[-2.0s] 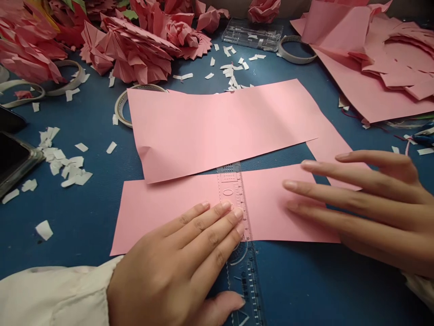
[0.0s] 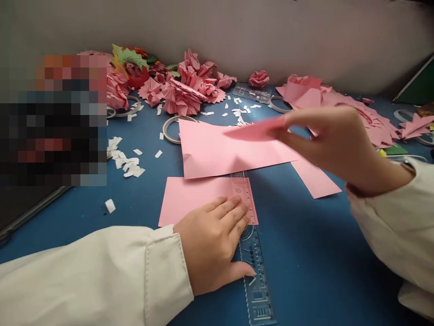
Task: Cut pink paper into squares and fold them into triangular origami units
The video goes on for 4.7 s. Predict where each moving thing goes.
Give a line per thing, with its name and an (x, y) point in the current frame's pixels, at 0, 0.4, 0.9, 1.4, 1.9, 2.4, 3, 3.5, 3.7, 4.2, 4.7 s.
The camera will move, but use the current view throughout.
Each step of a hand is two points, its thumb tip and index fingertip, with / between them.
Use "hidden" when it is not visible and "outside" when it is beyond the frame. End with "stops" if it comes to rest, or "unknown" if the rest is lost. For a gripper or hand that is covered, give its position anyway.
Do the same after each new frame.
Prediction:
clear plastic ruler: (250, 237) (218, 243) (219, 243) (225, 242) (228, 243) (228, 246) (228, 246) (228, 246) (228, 246) (230, 244) (235, 248)
pink paper strip: (205, 199) (206, 201) (207, 200) (241, 194) (241, 202) (240, 203) (240, 203) (241, 204) (241, 204) (240, 203) (214, 203)
stack of pink paper squares: (259, 129) (244, 196) (242, 198) (267, 190) (268, 194) (268, 195) (268, 195) (268, 195) (268, 196) (267, 194) (254, 200)
left hand: (260, 266)/(250, 216) (214, 231)/(222, 223) (222, 235)/(223, 220) (231, 245)/(230, 219) (241, 252)/(237, 226) (254, 262)/(251, 218) (249, 254)/(243, 221) (244, 250)/(238, 225) (244, 249)/(237, 224) (247, 248)/(238, 225) (248, 252)/(239, 223)
right hand: (272, 128)/(263, 135) (248, 224)/(238, 188) (255, 204)/(237, 205) (288, 195)/(262, 187) (293, 210)/(262, 200) (294, 211)/(262, 201) (292, 209)/(261, 200) (290, 208)/(263, 200) (289, 207)/(263, 201) (285, 203)/(265, 201) unknown

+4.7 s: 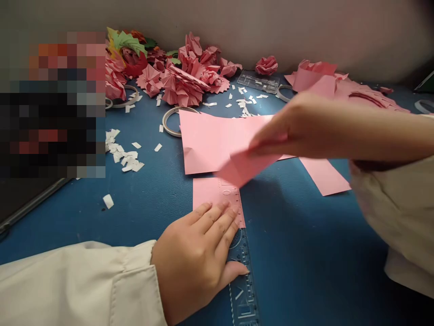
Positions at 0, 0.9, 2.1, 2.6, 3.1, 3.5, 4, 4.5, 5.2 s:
clear plastic ruler: (237, 244) (192, 235) stops
stack of pink paper squares: (258, 197) (229, 211) (235, 202) (231, 200) (239, 247) (246, 206) (258, 208) (262, 218) (242, 221)
left hand: (251, 252)/(241, 220) (217, 230)/(217, 211) (215, 234)/(224, 220) (236, 253)/(237, 213) (242, 255)/(249, 218) (260, 215)/(253, 180) (231, 227)/(232, 162) (242, 221)/(243, 182) (228, 196)/(225, 197)

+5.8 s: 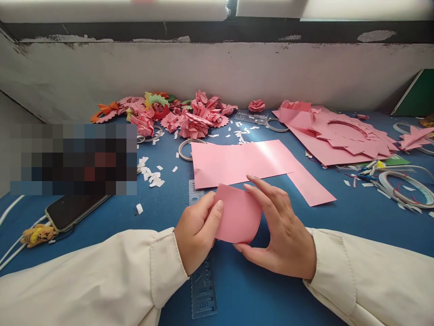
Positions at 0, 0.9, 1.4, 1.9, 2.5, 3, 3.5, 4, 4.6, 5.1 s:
stack of pink paper squares: (237, 215) (241, 235) (230, 241) (229, 234) (226, 229) (223, 232) (224, 244) (225, 241) (228, 240) (219, 227)
left hand: (231, 206)/(227, 212) (251, 217)/(267, 217) unknown
right hand: (237, 232)/(243, 188) (237, 244)/(238, 201) (229, 253)/(229, 211) (235, 241)/(234, 205) (234, 245)/(243, 192) (257, 219)/(246, 205) (252, 221)/(243, 214) (248, 218)/(247, 223) (246, 219)/(248, 229) (256, 206)/(252, 206)

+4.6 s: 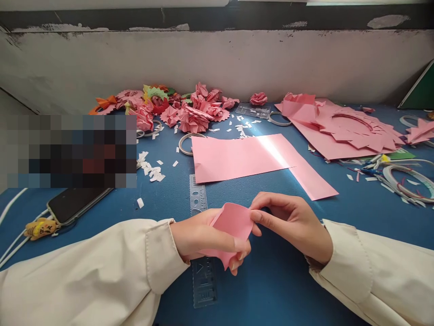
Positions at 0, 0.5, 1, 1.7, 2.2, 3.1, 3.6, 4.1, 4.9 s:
large L-shaped pink paper sheet: (245, 156) (245, 156) (245, 156) (245, 156) (246, 157) (254, 186) (282, 217) (277, 204) (263, 195)
stack of pink paper squares: (229, 232) (220, 219) (173, 175) (168, 176) stops
left hand: (253, 246)/(256, 240) (238, 199)/(246, 217) (193, 178)/(170, 149) (212, 190)/(215, 172) (205, 186)/(211, 172) (251, 260)/(248, 250) (227, 213)/(226, 194) (221, 211)/(219, 199) (208, 183)/(203, 176)
right hand: (247, 211)/(249, 221) (258, 198)/(254, 199) (261, 200)/(256, 204) (268, 226)/(256, 218) (266, 217)/(260, 215) (266, 176)/(262, 163) (305, 185)/(277, 149) (269, 175)/(265, 163) (257, 172)/(257, 159)

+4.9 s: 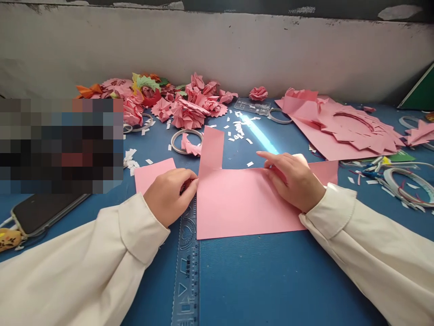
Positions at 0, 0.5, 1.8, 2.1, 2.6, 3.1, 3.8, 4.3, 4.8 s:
clear plastic ruler: (188, 246) (188, 246) hidden (223, 183) (238, 189) (245, 188) (240, 190) stops
right hand: (255, 174)/(255, 160) (271, 215)/(258, 180) (271, 213)/(262, 177) (272, 211)/(261, 176) (281, 195)/(268, 179) (277, 193)/(268, 179) (300, 197)/(271, 180) (299, 205)/(275, 184) (297, 206)/(272, 186)

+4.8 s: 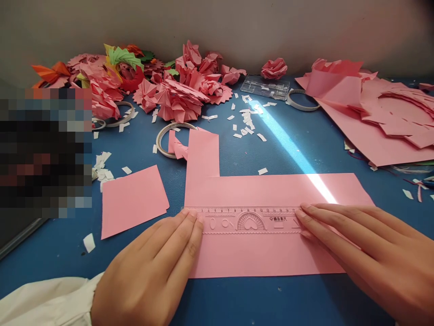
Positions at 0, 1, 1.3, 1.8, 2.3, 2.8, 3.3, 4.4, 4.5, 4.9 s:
clear plastic ruler: (248, 220) (248, 220) (248, 220) (248, 220) (248, 220) (247, 220) (247, 220) (238, 225) (232, 223) (226, 226)
large L-shaped pink paper sheet: (273, 223) (273, 223) (273, 223) (273, 223) (273, 223) (273, 223) (273, 223) (273, 223) (273, 223) (258, 234)
left hand: (170, 259)/(205, 232) (167, 256)/(209, 228) (169, 255)/(206, 229) (169, 256)/(204, 231) (167, 257)/(206, 232) (169, 255)/(210, 227) (186, 245)/(209, 229) (218, 261)/(211, 235) stops
right hand: (336, 242)/(305, 219) (319, 257)/(293, 227) (341, 243)/(306, 219) (342, 244)/(308, 222) (342, 240)/(307, 219) (342, 243)/(308, 220) (341, 239)/(307, 219) (262, 216)/(235, 207) (221, 204)/(196, 196) (195, 197)/(201, 204)

